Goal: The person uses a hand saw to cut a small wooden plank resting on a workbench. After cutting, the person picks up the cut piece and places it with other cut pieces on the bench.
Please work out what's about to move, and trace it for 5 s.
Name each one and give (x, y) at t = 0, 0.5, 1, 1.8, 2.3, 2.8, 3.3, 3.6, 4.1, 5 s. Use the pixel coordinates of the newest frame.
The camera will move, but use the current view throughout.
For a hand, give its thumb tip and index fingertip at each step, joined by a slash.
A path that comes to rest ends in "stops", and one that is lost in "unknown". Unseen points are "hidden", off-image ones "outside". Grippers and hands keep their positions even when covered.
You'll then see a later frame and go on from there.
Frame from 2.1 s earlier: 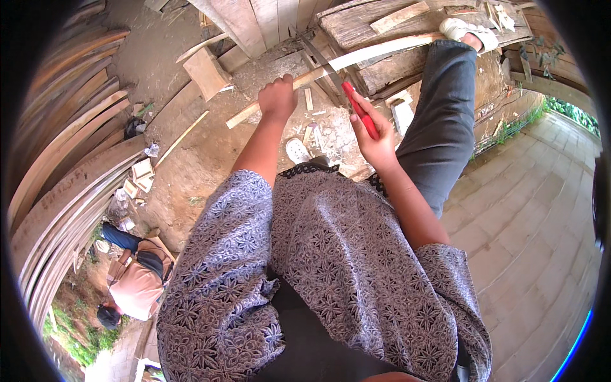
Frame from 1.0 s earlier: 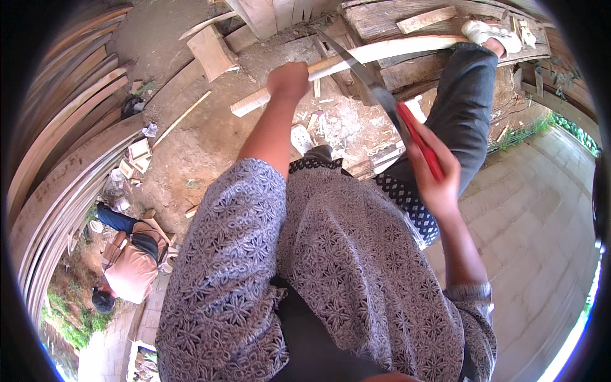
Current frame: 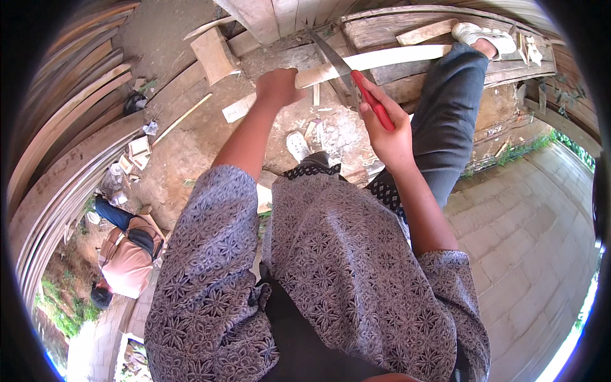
left hand: (302, 92)/(293, 82) (306, 89)/(291, 78) (306, 92)/(292, 82) (304, 89)/(296, 79) (303, 88)/(296, 76) (300, 104)/(295, 93) (301, 104)/(294, 92) (300, 104)/(294, 92) (300, 103)/(296, 92) (305, 108)/(297, 97)
right hand: (362, 105)/(364, 84) (380, 158)/(385, 131) (413, 118)/(412, 101) (371, 154)/(379, 128) (366, 147)/(376, 122) (363, 164)/(373, 137) (357, 175)/(368, 149) (386, 223)/(397, 193) (392, 199)/(400, 170) (356, 133)/(362, 111)

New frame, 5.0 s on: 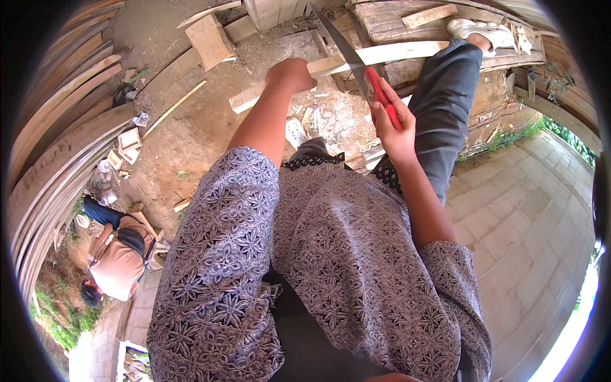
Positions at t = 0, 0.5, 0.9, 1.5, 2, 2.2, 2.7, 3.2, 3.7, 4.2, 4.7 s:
left hand: (312, 85)/(303, 75) (310, 85)/(303, 78) (308, 87)/(303, 81) (306, 84)/(305, 79) (309, 90)/(307, 79) (310, 85)/(312, 74) (310, 90)/(309, 83) (311, 97)/(304, 86) stops
right hand: (373, 103)/(377, 82) (365, 99)/(371, 77) (379, 111)/(384, 88) (384, 112)/(384, 88) (388, 118)/(391, 97) (386, 105)/(387, 85) (385, 113)/(388, 92) (388, 125)/(392, 101) (385, 133)/(389, 107) (375, 87)/(371, 69) (390, 113)/(392, 93)

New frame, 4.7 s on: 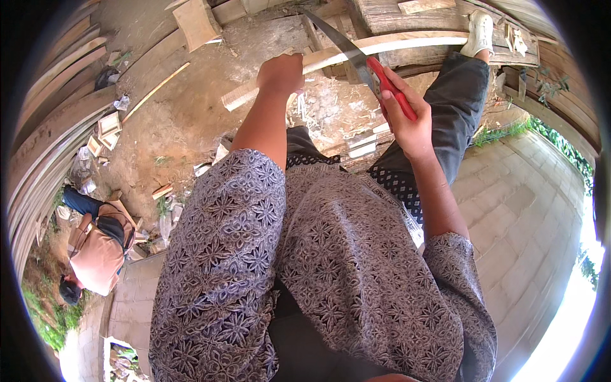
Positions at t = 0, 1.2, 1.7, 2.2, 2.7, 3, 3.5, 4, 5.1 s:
left hand: (297, 76)/(295, 66) (298, 72)/(296, 63) (297, 73)/(295, 66) (299, 69)/(296, 63) (295, 73)/(294, 67) (295, 72)/(293, 66) (286, 64)/(282, 61) (286, 66)/(282, 57) (285, 61)/(281, 52)
right hand: (382, 94)/(386, 74) (424, 143)/(426, 117) (382, 93)/(384, 72) (380, 97)/(384, 75) (419, 146)/(419, 120) (399, 108)/(399, 86) (383, 121)/(387, 97) (381, 116)/(385, 91) (380, 94)/(382, 70)

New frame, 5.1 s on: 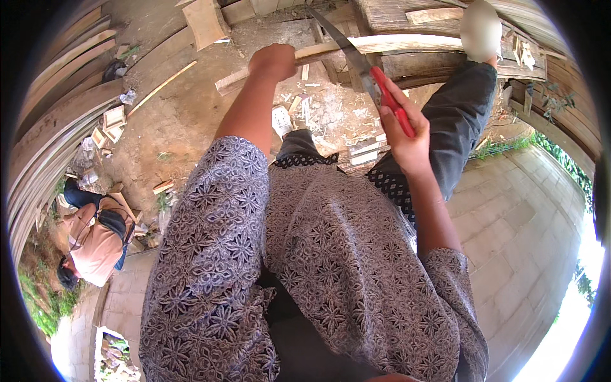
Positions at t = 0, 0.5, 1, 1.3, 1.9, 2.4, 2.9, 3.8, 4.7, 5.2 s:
left hand: (290, 68)/(287, 58) (293, 66)/(286, 55) (294, 59)/(286, 51) (293, 60)/(287, 54) (293, 55)/(290, 49) (300, 79)/(295, 70) (299, 76)/(292, 66) (302, 82)/(295, 76) (296, 76)/(294, 70) (303, 74)/(293, 69)
right hand: (381, 109)/(385, 85) (377, 102)/(383, 80) (376, 115)/(383, 90) (404, 137)/(409, 108) (367, 88)/(377, 68) (364, 101)/(374, 79) (389, 149)/(398, 121) (380, 100)/(385, 79) (413, 117)/(416, 95) (379, 132)/(390, 107)

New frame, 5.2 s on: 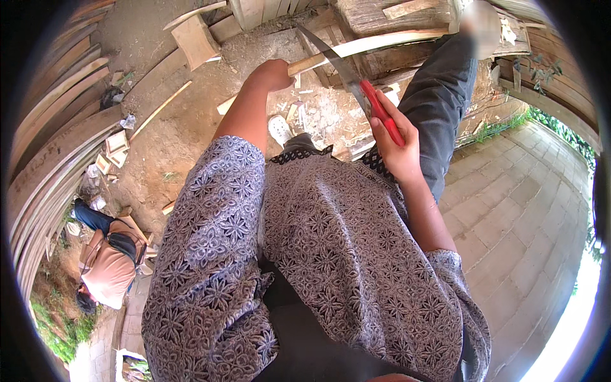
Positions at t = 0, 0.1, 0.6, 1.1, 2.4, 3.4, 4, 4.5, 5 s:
left hand: (293, 81)/(283, 77) (292, 83)/(279, 80) (290, 81)/(280, 71) (283, 78)/(278, 73) (283, 82)/(277, 75) (266, 96)/(246, 89) (275, 107)/(256, 102) stops
right hand: (371, 121)/(378, 97) (369, 113)/(375, 88) (367, 100)/(371, 75) (410, 164)/(414, 135) (371, 134)/(378, 109) (371, 117)/(376, 93) (377, 116)/(380, 95) (372, 110)/(372, 88) (366, 104)/(367, 79)

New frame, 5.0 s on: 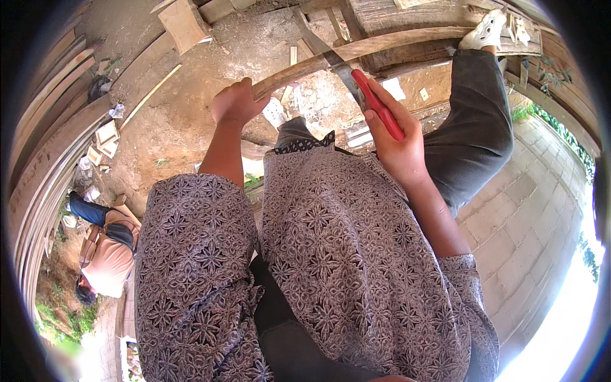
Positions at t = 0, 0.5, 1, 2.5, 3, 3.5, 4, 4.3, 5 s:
left hand: (268, 96)/(247, 89) (268, 94)/(246, 87) (267, 87)/(247, 82) (295, 77)/(281, 71) (297, 78)/(282, 69) (297, 80)/(284, 72) (292, 69)/(282, 61) (295, 70)/(282, 64) (296, 72)/(284, 60)
right hand: (368, 113)/(371, 84) (328, 63)/(327, 42) (351, 85)/(354, 60) (361, 101)/(366, 76) (368, 100)/(373, 77) (365, 107)/(366, 80) (371, 94)/(370, 72) (357, 121)/(364, 96) (359, 116)/(367, 89)

